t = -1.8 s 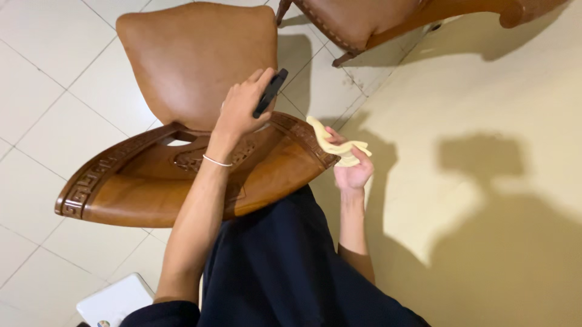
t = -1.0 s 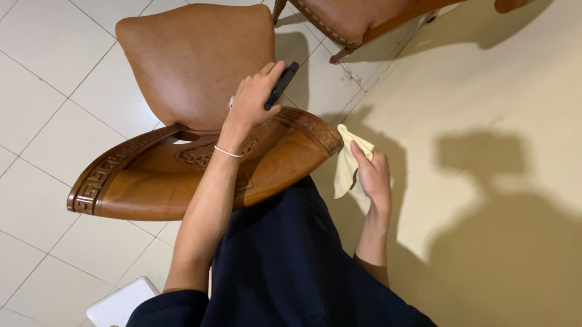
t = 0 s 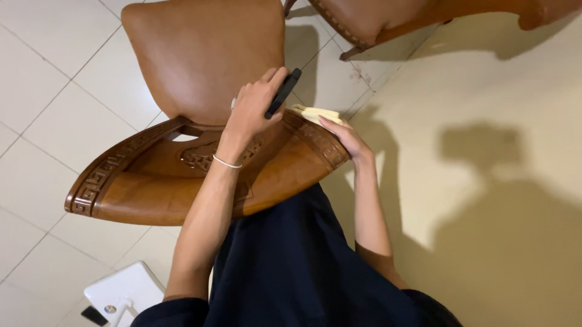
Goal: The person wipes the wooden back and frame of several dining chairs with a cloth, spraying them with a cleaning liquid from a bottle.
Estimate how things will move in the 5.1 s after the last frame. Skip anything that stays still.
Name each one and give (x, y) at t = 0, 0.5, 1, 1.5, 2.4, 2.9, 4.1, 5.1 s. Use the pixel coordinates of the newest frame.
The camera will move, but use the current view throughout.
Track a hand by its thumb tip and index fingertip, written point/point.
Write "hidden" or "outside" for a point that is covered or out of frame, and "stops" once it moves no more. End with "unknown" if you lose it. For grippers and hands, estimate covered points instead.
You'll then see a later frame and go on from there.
clear spray bottle with black trigger head: (276, 96) (263, 95) (260, 94) (280, 99) (290, 102) (288, 98) (291, 100) (286, 99)
yellow cloth: (320, 115) (272, 104) (272, 106) (311, 121) (295, 179) (301, 158) (346, 135) (369, 157)
left hand: (280, 106)/(285, 77) (272, 120)/(275, 73) (272, 116)/(273, 70) (284, 109)/(290, 78) (292, 114)/(300, 85) (292, 114)/(300, 74) stops
right hand: (321, 119)/(315, 117) (273, 102)/(266, 107) (268, 102)/(267, 106) (318, 126)/(306, 121) (278, 220)/(266, 207) (273, 193)/(265, 176) (356, 130)/(336, 122) (375, 152)/(373, 149)

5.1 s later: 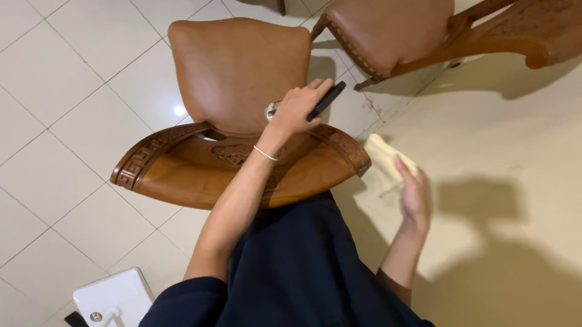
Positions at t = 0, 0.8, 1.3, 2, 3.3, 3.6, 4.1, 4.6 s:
clear spray bottle with black trigger head: (316, 104) (310, 102) (285, 92) (292, 94) (312, 98) (309, 97) (307, 91) (226, 147)
yellow cloth: (387, 163) (337, 125) (294, 120) (306, 119) (356, 135) (325, 163) (299, 163) (282, 158)
left hand: (317, 115)/(330, 85) (314, 118)/(322, 82) (296, 117)/(300, 72) (299, 118)/(308, 71) (314, 113)/(323, 73) (310, 112)/(320, 73) (308, 104)/(316, 68) (243, 153)/(236, 107)
right hand: (394, 158)/(390, 158) (338, 126)/(329, 129) (290, 118)/(284, 125) (302, 119)/(299, 125) (312, 146)/(314, 134) (305, 190)/(298, 177) (267, 198)/(271, 184) (248, 180)/(245, 171)

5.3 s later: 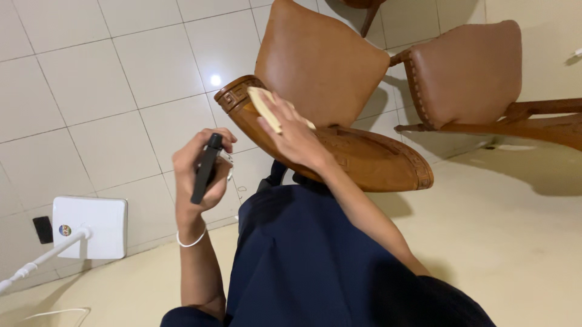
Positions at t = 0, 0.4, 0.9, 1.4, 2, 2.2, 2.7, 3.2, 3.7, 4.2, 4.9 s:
clear spray bottle with black trigger head: (209, 167) (224, 178) (218, 187) (245, 191) (260, 201) (254, 196) (258, 188) (320, 158) (438, 120) (450, 119) (432, 113)
yellow cloth: (271, 109) (308, 146) (283, 142) (277, 113) (304, 132) (272, 112) (370, 154) (407, 174) (474, 195) (425, 177) (437, 184)
left hand: (221, 163)/(223, 146) (234, 173)/(238, 160) (229, 181)/(231, 168) (255, 189)/(261, 175) (266, 198)/(273, 180) (262, 196)/(272, 180) (269, 187)/(277, 174) (332, 146)/(340, 141) (451, 115)/(465, 108) (455, 120)/(468, 111) (440, 111)/(449, 104)
right hand: (262, 124)/(260, 97) (287, 175)/(280, 148) (265, 180)/(250, 158) (271, 118)/(274, 99) (269, 134)/(278, 106) (256, 134)/(250, 106) (345, 156)/(353, 141) (394, 195)/(382, 189) (522, 212)/(514, 190) (428, 179)/(429, 167) (444, 182)/(435, 171)

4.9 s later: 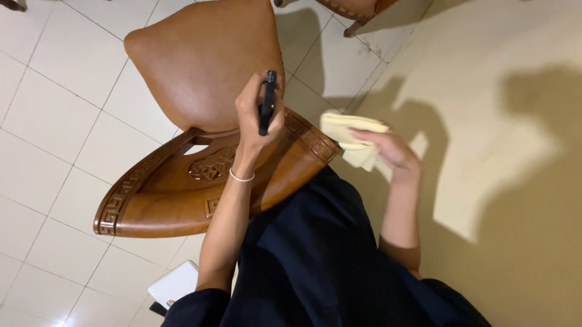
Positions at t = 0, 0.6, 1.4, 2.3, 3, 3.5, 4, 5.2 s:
clear spray bottle with black trigger head: (267, 104) (254, 101) (242, 94) (252, 92) (253, 92) (257, 93) (262, 94) (283, 105)
yellow cloth: (353, 136) (297, 108) (275, 94) (280, 102) (295, 111) (293, 114) (286, 107) (325, 129)
left hand: (275, 95)/(275, 84) (261, 87)/(260, 68) (250, 93)/(249, 78) (259, 92)/(259, 74) (262, 89)/(260, 72) (266, 91)/(265, 73) (272, 89)/(271, 74) (288, 99)/(291, 76)
right hand: (354, 133)/(347, 120) (297, 115)/(286, 109) (264, 98)/(263, 93) (273, 105)/(272, 102) (293, 103)/(281, 109) (292, 105)/(281, 111) (281, 101)/(273, 108) (330, 118)/(312, 123)

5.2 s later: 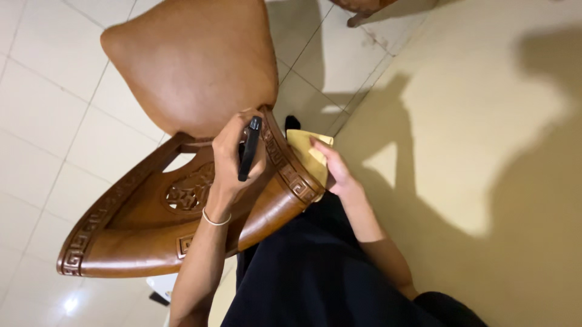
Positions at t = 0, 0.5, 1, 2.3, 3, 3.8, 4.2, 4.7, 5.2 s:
clear spray bottle with black trigger head: (249, 149) (280, 175) (257, 217) (256, 196) (250, 191) (236, 189) (183, 233) outside outside
yellow cloth: (309, 152) (323, 205) (287, 233) (269, 242) (278, 233) (252, 254) (290, 217) (287, 227) (166, 279)
left hand: (257, 141)/(258, 116) (284, 176)/(291, 150) (262, 215)/(274, 201) (263, 195)/(273, 184) (258, 190)/(267, 177) (244, 185)/(250, 173) (197, 230)/(191, 216) outside outside
right hand: (315, 140)/(295, 144) (343, 186)/(323, 171) (301, 219)/(287, 204) (300, 220)/(283, 203) (265, 244)/(278, 221) (221, 279)/(224, 240) (250, 219)/(257, 196) (262, 250)/(245, 225) (173, 317)/(138, 312)

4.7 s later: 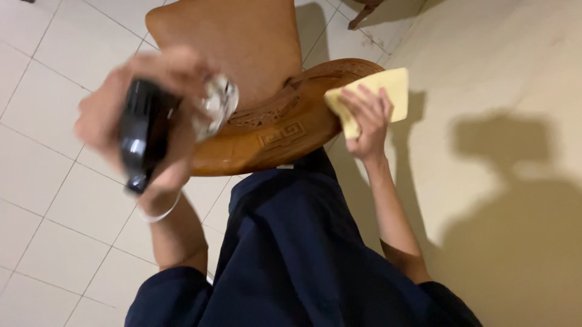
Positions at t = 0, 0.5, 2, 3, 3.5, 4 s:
clear spray bottle with black trigger head: (166, 123) (147, 267) (69, 196) (85, 192) (111, 197) (182, 199)
yellow cloth: (371, 100) (255, 167) (208, 172) (230, 163) (291, 149) (255, 156)
left hand: (183, 112)/(183, 89) (164, 256)/(169, 250) (75, 200)/(87, 185) (92, 196)/(104, 185) (116, 202)/(133, 190) (184, 202)/(196, 193)
right hand: (344, 134)/(329, 108) (257, 212)/(228, 200) (184, 222)/(188, 184) (211, 200)/(211, 180) (279, 172)/(284, 165) (255, 185)/(255, 176)

